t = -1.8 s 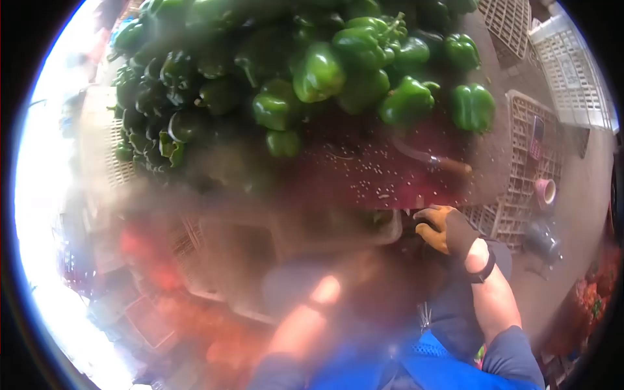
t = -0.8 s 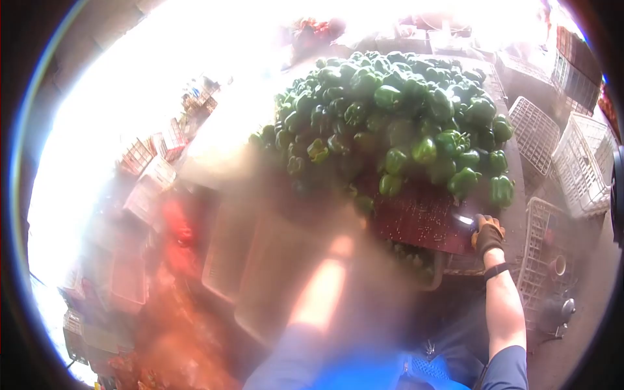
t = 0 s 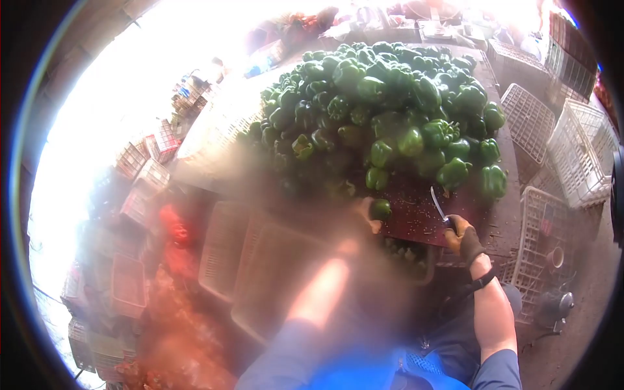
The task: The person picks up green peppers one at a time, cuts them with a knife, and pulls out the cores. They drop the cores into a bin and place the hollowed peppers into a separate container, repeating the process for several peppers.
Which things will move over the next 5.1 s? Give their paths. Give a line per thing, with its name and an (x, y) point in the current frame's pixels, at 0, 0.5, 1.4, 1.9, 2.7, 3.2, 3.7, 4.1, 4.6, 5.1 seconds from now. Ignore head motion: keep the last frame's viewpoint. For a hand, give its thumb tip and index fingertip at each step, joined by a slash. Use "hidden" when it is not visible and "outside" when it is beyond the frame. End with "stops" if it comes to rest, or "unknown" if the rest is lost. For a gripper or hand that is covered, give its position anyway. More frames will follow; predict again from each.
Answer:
curved knife: (441, 211) (432, 213) (435, 213) (444, 217) (451, 207) (446, 206) (444, 203) (419, 219) (409, 229) (414, 217)
green bell pepper: (379, 209) (414, 223) (425, 213) (413, 212) (426, 224) (427, 224) (425, 229) (398, 233) hidden hidden
left hand: (377, 223)/(372, 200) (414, 232)/(410, 209) (435, 220)/(426, 206) (411, 214)/(404, 206) (426, 229)/(431, 223) (439, 244)/(432, 215) (425, 242)/(424, 224) (390, 236)/(387, 218) (297, 229)/(285, 216) (330, 199)/(323, 192)
right hand: (448, 230)/(448, 217) (435, 231)/(432, 227) (442, 227)/(440, 225) (441, 233)/(441, 232) (437, 234)/(436, 225) (433, 232)/(430, 223) (429, 238)/(428, 225) (413, 250)/(412, 234) (413, 253)/(410, 240) (416, 242)/(416, 231)

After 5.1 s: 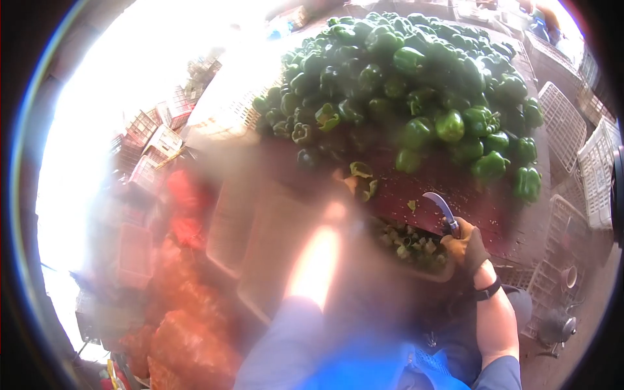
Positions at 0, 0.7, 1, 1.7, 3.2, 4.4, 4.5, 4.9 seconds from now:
curved knife: (447, 212) (431, 214) (433, 211) (458, 195) (442, 225) (472, 202) stops
green bell pepper: (301, 134) (301, 134) (302, 131) (415, 204) (428, 200) (448, 222) stops
left hand: (353, 177)/(346, 168) (297, 187)/(282, 178) (316, 137)/(289, 128) (408, 221)/(404, 182) (432, 202)/(425, 201) (445, 244)/(441, 211) (455, 249)/(454, 213) (445, 250)/(444, 214)
right hand: (446, 240)/(447, 227) (433, 240)/(433, 229) (433, 235)/(434, 224) (440, 218)/(439, 196) (445, 247)/(449, 243) (451, 231)/(451, 219) (450, 234)/(449, 222) (451, 237)/(451, 227)

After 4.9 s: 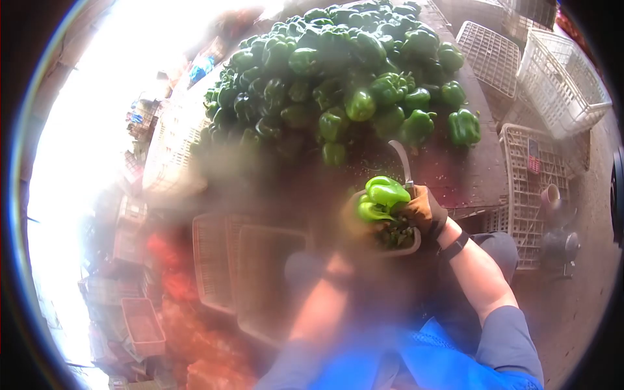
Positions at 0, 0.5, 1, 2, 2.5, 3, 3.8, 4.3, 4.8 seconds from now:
curved knife: (405, 166) (396, 171) (377, 193) (374, 193) (392, 161) (390, 174) (393, 175) (381, 185) (389, 172)
green bell pepper: (383, 198) (381, 200) (280, 231) hidden hidden hidden hidden hidden hidden
green bell pepper: (250, 141) (250, 141) (250, 141) (246, 148) (360, 184) (378, 201) (383, 207) (377, 217) (364, 218)
left hand: (386, 224)/(375, 191) (390, 216)/(374, 194) (293, 242)/(265, 224) (250, 155)/(244, 151) (344, 198)/(349, 176) (380, 216)/(378, 200) (371, 215)/(374, 200) (375, 221)/(380, 204) (372, 221)/(371, 213)
right hand: (391, 210)/(388, 200) (387, 201)/(389, 193) (382, 227)/(379, 216) (381, 214)/(380, 205) (387, 192)/(376, 178) (389, 223)/(382, 199) (392, 227)/(384, 205) (386, 233)/(378, 216) (390, 212)/(390, 195)

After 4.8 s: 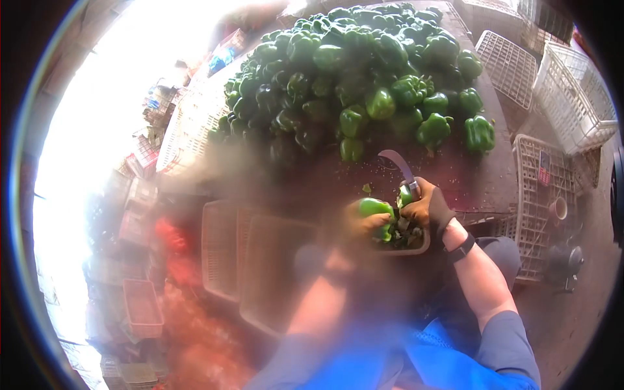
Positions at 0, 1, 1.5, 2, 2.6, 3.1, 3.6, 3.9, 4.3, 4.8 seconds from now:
curved knife: (405, 171) (393, 180) (380, 201) (382, 195) (377, 190) (407, 168) (417, 167) (410, 184) (411, 173) (425, 161)
green bell pepper: (378, 213) (345, 213) hidden hidden hidden hidden hidden hidden hidden hidden
green bell pepper: (262, 173) (262, 173) (262, 173) (268, 172) (264, 185) (386, 188) (400, 179) (391, 173) (378, 168) (402, 185)
left hand: (386, 216)/(385, 209) (371, 213)/(362, 197) (259, 229)/(252, 225) (266, 175)/(267, 177) (269, 190)/(258, 192) (376, 191)/(379, 188) (405, 193)/(393, 174) (394, 182)/(385, 173) (378, 180)/(380, 177) (406, 198)/(406, 185)
right hand: (403, 209)/(404, 193) (392, 216)/(391, 206) (390, 224)/(388, 213) (389, 218)/(391, 208) (384, 210)/(385, 208) (404, 190)/(402, 187) (416, 188)/(415, 191) (412, 200)/(417, 197) (407, 196)/(411, 193) (409, 195)/(410, 184)

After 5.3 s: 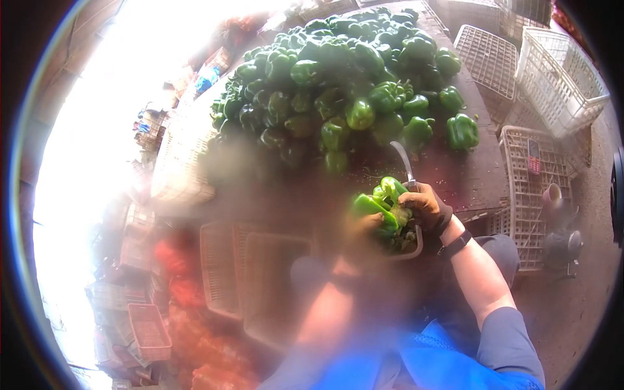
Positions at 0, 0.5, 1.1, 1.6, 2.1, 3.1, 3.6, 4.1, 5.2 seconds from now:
curved knife: (407, 166) (415, 162) (391, 181) (394, 171) (389, 171) (403, 163) (387, 177) (396, 188) (415, 166)
green bell pepper: (382, 205) (392, 203) (383, 224) (368, 228) (298, 242) hidden hidden hidden hidden
green bell pepper: (334, 133) (334, 133) (334, 133) (334, 133) (334, 133) (332, 128) (374, 183) (379, 182) (391, 199)
left hand: (374, 217)/(377, 203) (401, 227)/(376, 188) (374, 223)/(385, 208) (361, 226)/(371, 212) (295, 246)/(291, 231) (350, 136)/(322, 121) (383, 194)/(360, 168) (386, 195)/(367, 169) (383, 205)/(387, 184)
right hand: (400, 200)/(394, 192) (398, 198)/(399, 178) (393, 221)/(386, 200) (386, 211)/(381, 196) (379, 209)/(378, 192) (404, 185)/(403, 184) (393, 199)/(396, 194) (396, 200)/(401, 199) (401, 198)/(397, 189)

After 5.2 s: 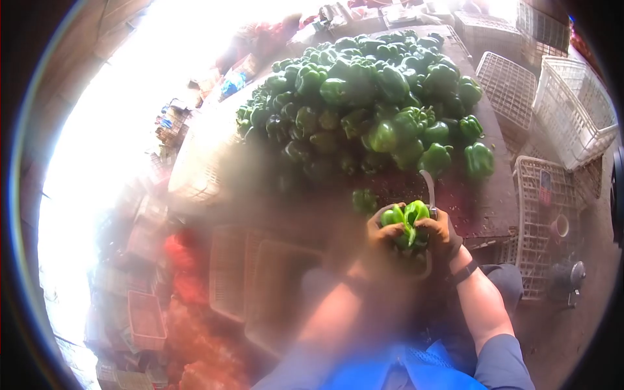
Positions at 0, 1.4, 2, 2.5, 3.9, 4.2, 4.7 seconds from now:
curved knife: (431, 191) (416, 199) (412, 195) (399, 208) (414, 198) (411, 206) (409, 217)
green bell pepper: (406, 220) (383, 237) (275, 258) hidden hidden hidden hidden
small green bell pepper: (365, 201) (365, 201) (365, 201) (365, 201) (377, 191) (398, 202) (387, 197)
pale pepper core: hidden hidden (396, 230) (385, 244) hidden hidden hidden
left hand: (398, 226)/(404, 206) (381, 240)/(392, 229) (279, 261)/(275, 250) (384, 250)/(389, 235) (385, 202)/(369, 186) (399, 215)/(390, 197) (387, 205)/(372, 194)
right hand: (416, 220)/(412, 212) (402, 230)/(399, 215) (397, 223)/(397, 213) (389, 246)/(385, 228) (413, 218)/(416, 211) (413, 223)/(416, 215) (415, 236)/(419, 230)

